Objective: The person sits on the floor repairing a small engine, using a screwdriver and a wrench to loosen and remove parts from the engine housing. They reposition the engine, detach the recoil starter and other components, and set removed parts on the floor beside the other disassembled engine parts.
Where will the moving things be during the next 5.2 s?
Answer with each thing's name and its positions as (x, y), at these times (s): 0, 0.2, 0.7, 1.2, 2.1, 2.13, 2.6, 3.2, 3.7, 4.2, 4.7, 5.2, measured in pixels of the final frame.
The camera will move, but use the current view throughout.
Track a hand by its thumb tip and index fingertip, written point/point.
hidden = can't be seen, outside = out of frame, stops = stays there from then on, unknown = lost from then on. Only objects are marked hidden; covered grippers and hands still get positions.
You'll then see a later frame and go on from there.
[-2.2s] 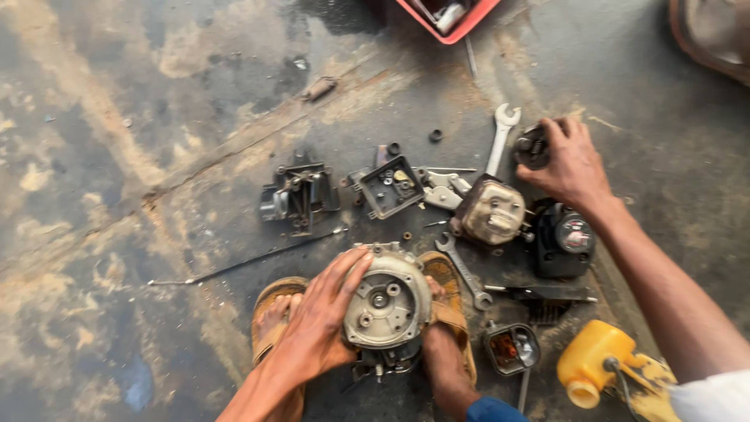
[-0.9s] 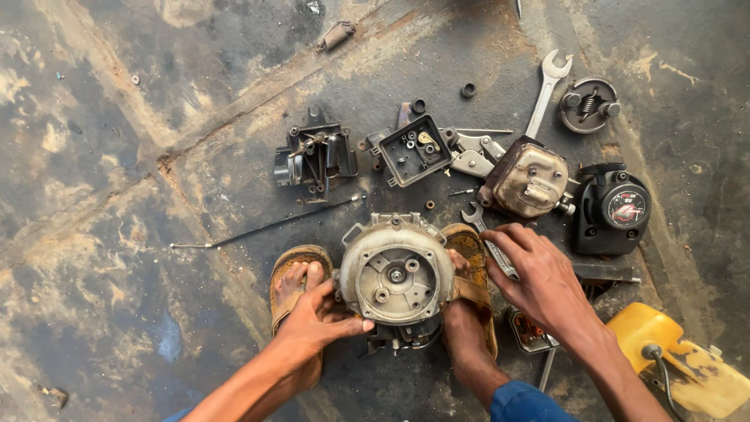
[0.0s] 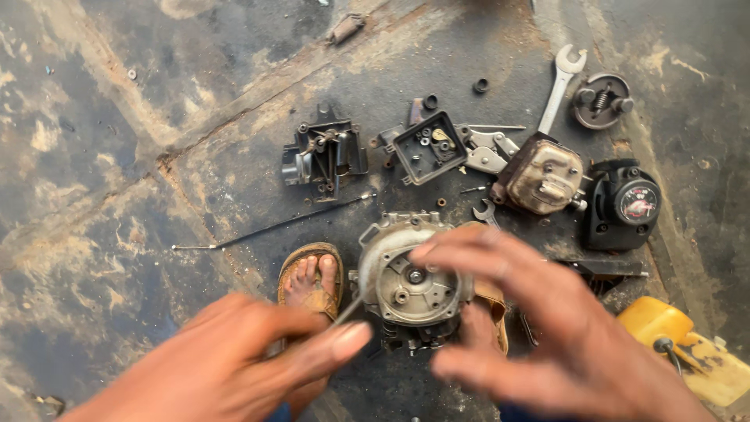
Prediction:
small engine with round silver housing: (412, 279) (412, 279) (420, 279) (432, 281) (422, 286) (424, 286) (418, 299) (419, 306) (417, 283) (413, 301) (415, 293) (413, 294)
yellow T-handle screwdriver: (348, 312) (409, 284) (512, 239) (508, 224) (436, 242) (434, 246) (416, 254) (405, 263) (449, 250) (434, 256) (422, 249) (440, 248)
left hand: (337, 344)/(296, 392) (444, 279)/(443, 293) (430, 292)/(418, 206) (434, 277)/(426, 211) (431, 275)/(426, 209) (430, 275)/(425, 209) (406, 263)/(421, 209) (401, 267)/(412, 213) (409, 269)/(420, 215) (408, 265)/(437, 237) (409, 255)/(437, 231) (410, 252)/(436, 239)
right hand: (449, 346)/(435, 263) (427, 314)/(413, 236) (500, 254)/(516, 214) (496, 240)/(508, 205) (468, 278)/(444, 234) (465, 276)/(442, 231) (404, 230)/(417, 242) (385, 250)/(404, 255) (411, 263)/(445, 201) (442, 289)/(414, 249) (452, 291)/(429, 253) (458, 289)/(428, 262)

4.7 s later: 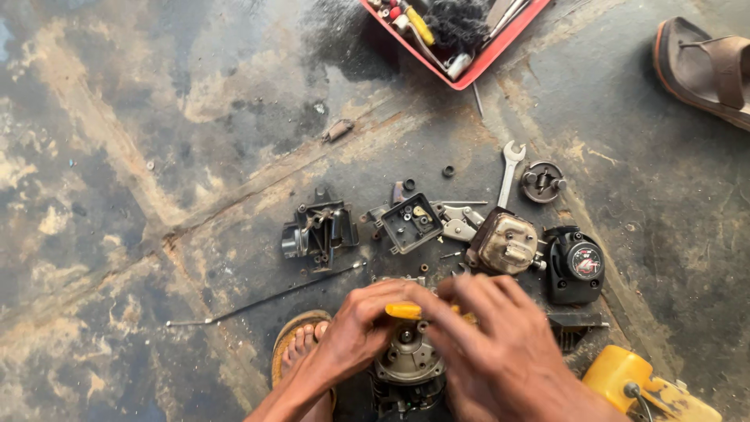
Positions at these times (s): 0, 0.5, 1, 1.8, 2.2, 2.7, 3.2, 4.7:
yellow T-handle screwdriver: (412, 311) (428, 309) (437, 315) (425, 318) (424, 321) (432, 318) (430, 324) hidden
left hand: (400, 318)/(424, 294) (401, 314)/(423, 301) (424, 309)/(424, 293) (419, 314)/(422, 295) (396, 316)/(421, 296) (413, 323)/(428, 296) (422, 312)/(419, 297) (423, 319)/(436, 296)
right hand: (442, 347)/(420, 314) (447, 346)/(419, 323) (428, 346)/(417, 279) (436, 345)/(417, 292) (452, 334)/(440, 333) (467, 366)/(414, 328) (438, 345)/(426, 281) (459, 373)/(421, 330)

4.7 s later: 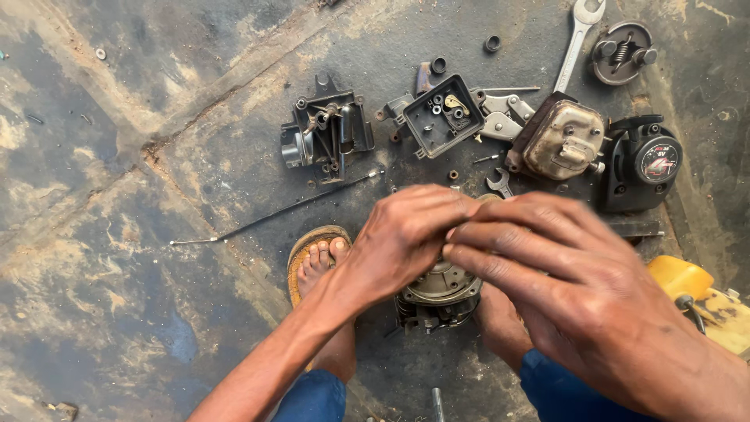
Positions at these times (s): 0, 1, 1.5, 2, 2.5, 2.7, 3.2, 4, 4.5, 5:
small engine with round silver housing: (438, 286) (440, 277) (439, 276) (437, 274) (439, 277) (441, 278) (441, 269) (435, 284) (436, 263) (436, 257)
yellow T-handle screwdriver: hidden (475, 237) (484, 239) (489, 267) (478, 252) (475, 247) (486, 252) (444, 258) (474, 233) (566, 202)
long housing screw: hidden hidden hidden hidden hidden hidden hidden (444, 220) (441, 214) (433, 175)
left hand: (454, 235)/(471, 208) (452, 223)/(455, 209) (455, 229)/(461, 209) (440, 221)/(471, 204) (448, 228)/(470, 204) (453, 218)/(458, 199) (453, 222)/(459, 202) (456, 223)/(456, 194) (443, 214)/(455, 197) (437, 195)/(450, 180)
right hand: (502, 298)/(459, 252) (495, 283)/(480, 213) (499, 276)/(477, 222) (513, 270)/(465, 231) (474, 306)/(466, 207) (477, 319)/(464, 209) (477, 311)/(464, 207) (477, 289)/(449, 235) (493, 254)/(504, 217) (580, 228)/(621, 191)

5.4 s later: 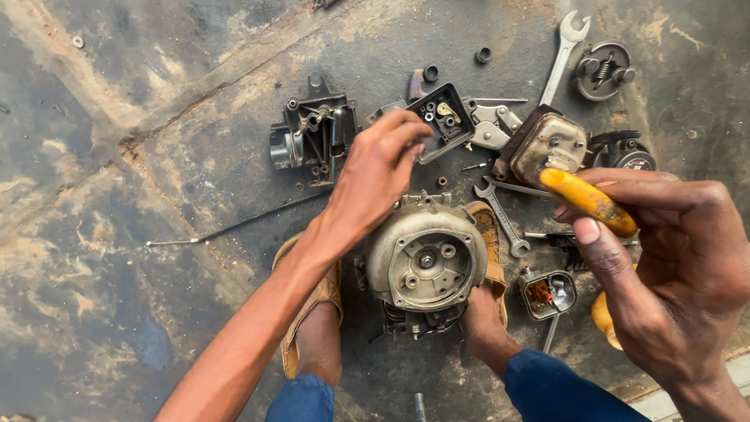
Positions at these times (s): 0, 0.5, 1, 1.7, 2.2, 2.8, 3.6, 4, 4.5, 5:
small engine with round silver housing: (425, 260) (435, 265) (431, 261) (429, 264) (431, 260) (430, 261) (438, 261) (420, 240) stops
yellow T-handle screwdriver: (586, 202) (583, 259) (547, 311) (485, 290) (483, 315) (479, 282) (518, 338) (510, 303) (522, 332) (505, 334)
long housing screw: (418, 152) (414, 130) stops
left hand: (417, 148)/(428, 133) (439, 237)/(442, 201) (431, 231)/(446, 203) (430, 225)/(442, 195) (433, 222)/(438, 190) (424, 222)/(434, 187) (429, 232)/(446, 200) (469, 315)/(515, 304) (500, 311)/(508, 296) (483, 317)/(504, 306)
right hand: (583, 222)/(622, 191) (555, 264)/(555, 219) (531, 322)/(526, 288) (496, 328)/(485, 290) (470, 306)/(480, 301) (480, 301)/(486, 301) (514, 364)/(505, 278) (543, 384)/(509, 356) (529, 374)/(522, 303) (559, 361)/(544, 335)

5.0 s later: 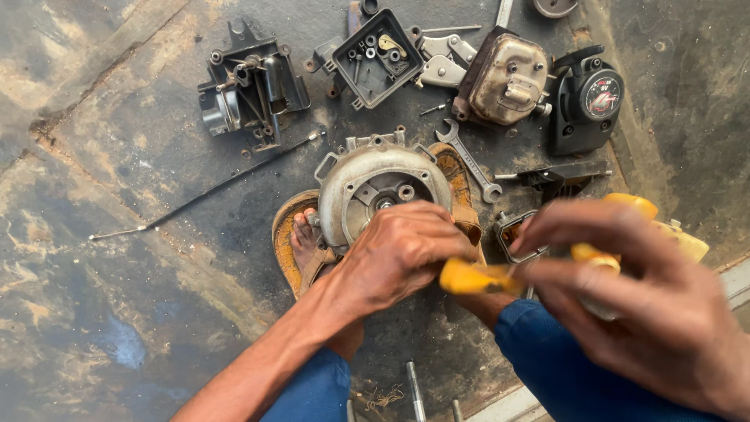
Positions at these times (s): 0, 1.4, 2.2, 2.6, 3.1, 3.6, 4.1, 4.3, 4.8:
yellow T-handle screwdriver: (478, 278) (477, 271) (478, 285) (486, 289) (493, 287) (505, 293) (494, 297) (508, 284) (528, 267)
left hand: (458, 266)/(477, 251) (452, 251)/(467, 241) (441, 266)/(478, 249) (450, 264)/(478, 242) (450, 262)/(482, 240) (452, 258)/(480, 238) (449, 256)/(469, 229) (432, 249)/(467, 199) (429, 252)/(462, 194)
right hand: (532, 296)/(514, 270) (529, 281)/(516, 255) (517, 287)/(507, 224) (521, 282)/(510, 221) (524, 278)/(516, 219) (512, 323)/(488, 251) (511, 325)/(469, 280) (513, 315)/(484, 259) (528, 296)/(512, 246)

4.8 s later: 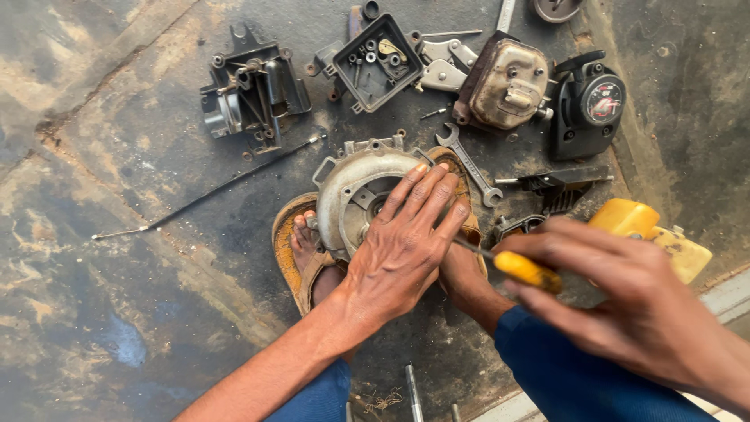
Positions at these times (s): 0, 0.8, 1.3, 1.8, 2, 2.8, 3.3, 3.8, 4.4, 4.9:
small engine with round silver housing: (375, 199) (399, 201) (401, 203) (403, 205) (398, 206) (393, 205) (394, 200) (396, 198) (395, 202) (397, 204)
yellow T-handle screwdriver: (526, 272) (383, 272) (383, 267) (369, 305) (352, 309) hidden hidden hidden hidden hidden
left hand: (428, 256)/(461, 198) (351, 261)/(324, 220) (358, 258)/(331, 208) (347, 256)/(332, 201) (354, 258)/(327, 183) (360, 254)/(341, 166) (359, 247)/(340, 167) (361, 245)/(342, 166) (348, 236)/(349, 164) (375, 251)/(361, 170)
right hand: (526, 301)/(511, 251) (403, 298)/(370, 253) (420, 288)/(372, 247) (406, 326)/(339, 272) (383, 337)/(328, 295) (326, 322)/(314, 308) (330, 321)/(321, 309) (339, 312)/(329, 303) (311, 316)/(330, 299) (351, 330)/(365, 312)

